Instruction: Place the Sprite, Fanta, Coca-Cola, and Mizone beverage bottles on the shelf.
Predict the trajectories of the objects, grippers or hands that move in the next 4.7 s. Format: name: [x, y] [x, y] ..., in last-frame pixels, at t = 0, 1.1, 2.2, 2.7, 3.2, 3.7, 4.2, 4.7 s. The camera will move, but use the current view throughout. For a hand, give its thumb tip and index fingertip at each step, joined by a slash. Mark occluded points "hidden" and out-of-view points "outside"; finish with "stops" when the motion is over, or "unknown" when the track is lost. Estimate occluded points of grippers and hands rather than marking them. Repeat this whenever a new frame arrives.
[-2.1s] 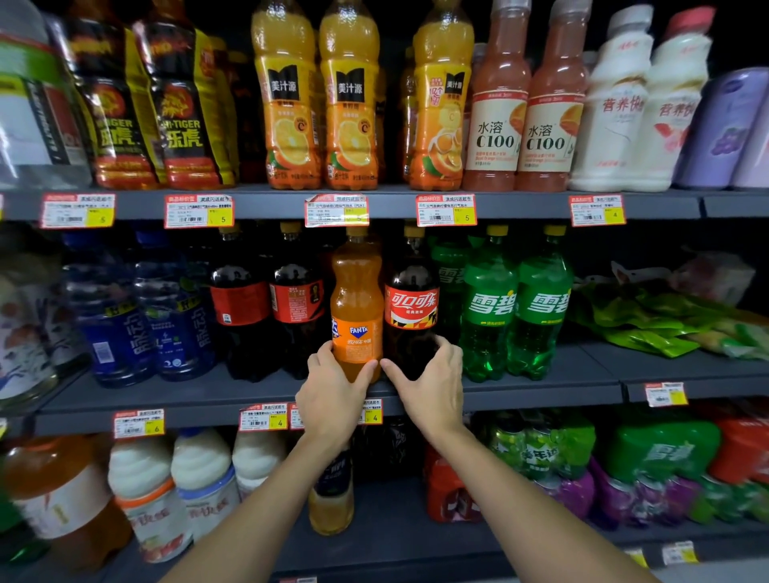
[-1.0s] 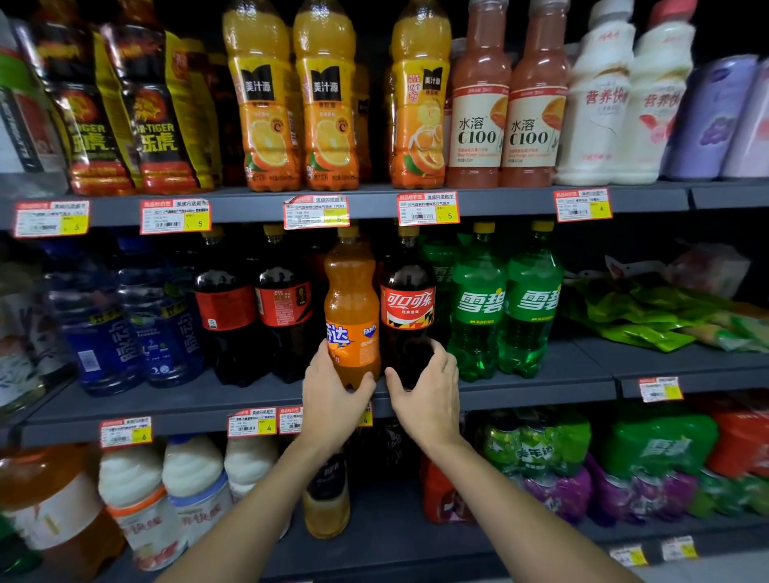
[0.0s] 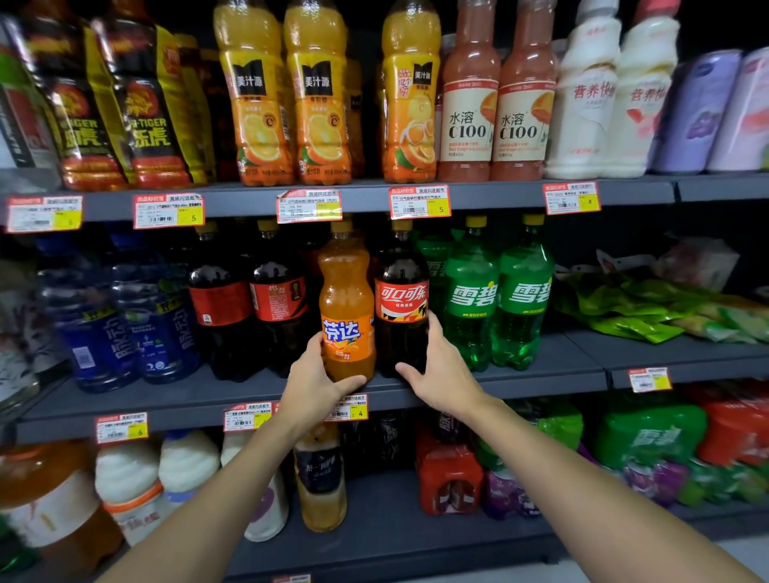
left hand: [367, 378]/[330, 330] [364, 387]/[335, 331] [247, 361]/[199, 344] [246, 352]/[207, 340] [235, 356]/[204, 340] [236, 357]/[206, 342] [233, 371]/[210, 340] [228, 391]/[213, 343]
right hand: [397, 364]/[426, 308] [396, 378]/[428, 321] [262, 357]/[312, 335] [258, 357]/[311, 333] [249, 359]/[310, 333] [248, 359]/[305, 336] [247, 360]/[304, 336] [258, 383]/[302, 328]

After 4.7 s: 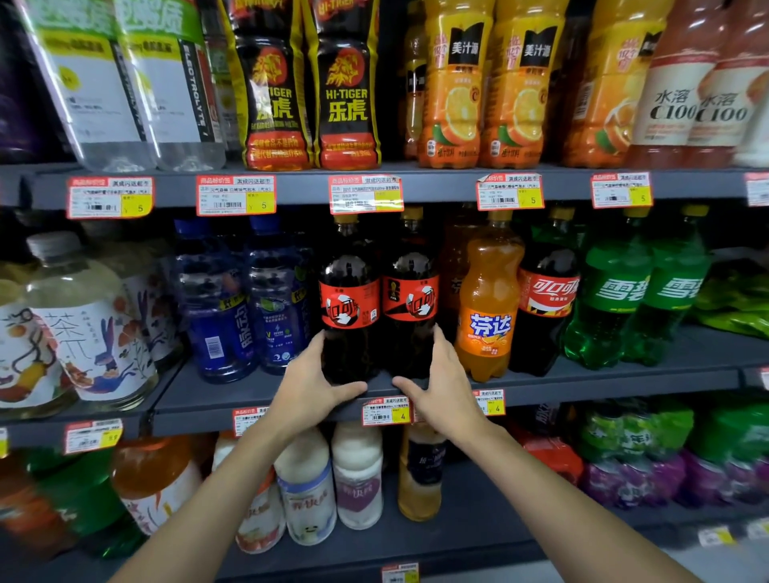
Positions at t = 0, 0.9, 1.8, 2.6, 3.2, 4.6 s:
left hand: [367, 385]/[344, 334] [361, 392]/[334, 334] [363, 388]/[340, 337] [363, 385]/[336, 332] [343, 376]/[312, 333] [238, 356]/[194, 346]
right hand: [393, 377]/[431, 320] [403, 377]/[428, 318] [407, 377]/[429, 321] [409, 378]/[432, 330] [361, 386]/[362, 360] [247, 352]/[310, 333]

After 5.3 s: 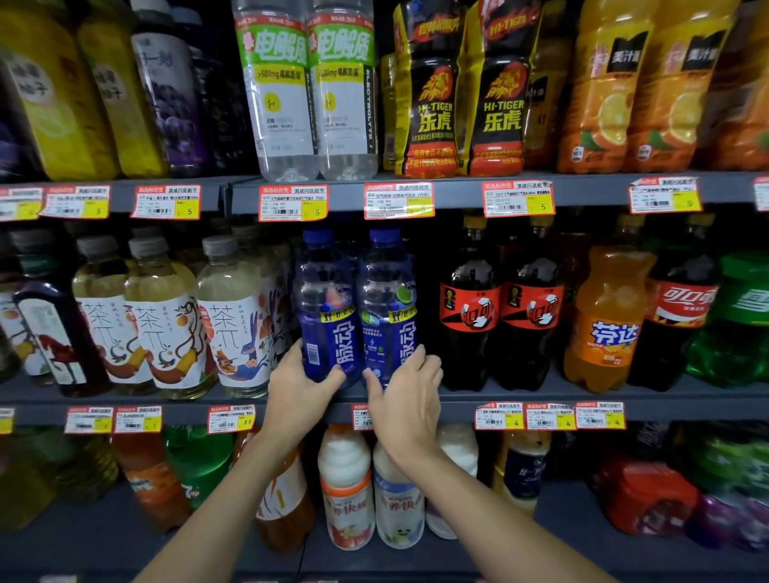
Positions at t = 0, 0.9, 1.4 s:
left hand: [343, 368]/[332, 346] [351, 395]/[315, 343] [346, 401]/[309, 330]
right hand: [368, 366]/[420, 344] [372, 385]/[418, 337] [379, 396]/[414, 337]

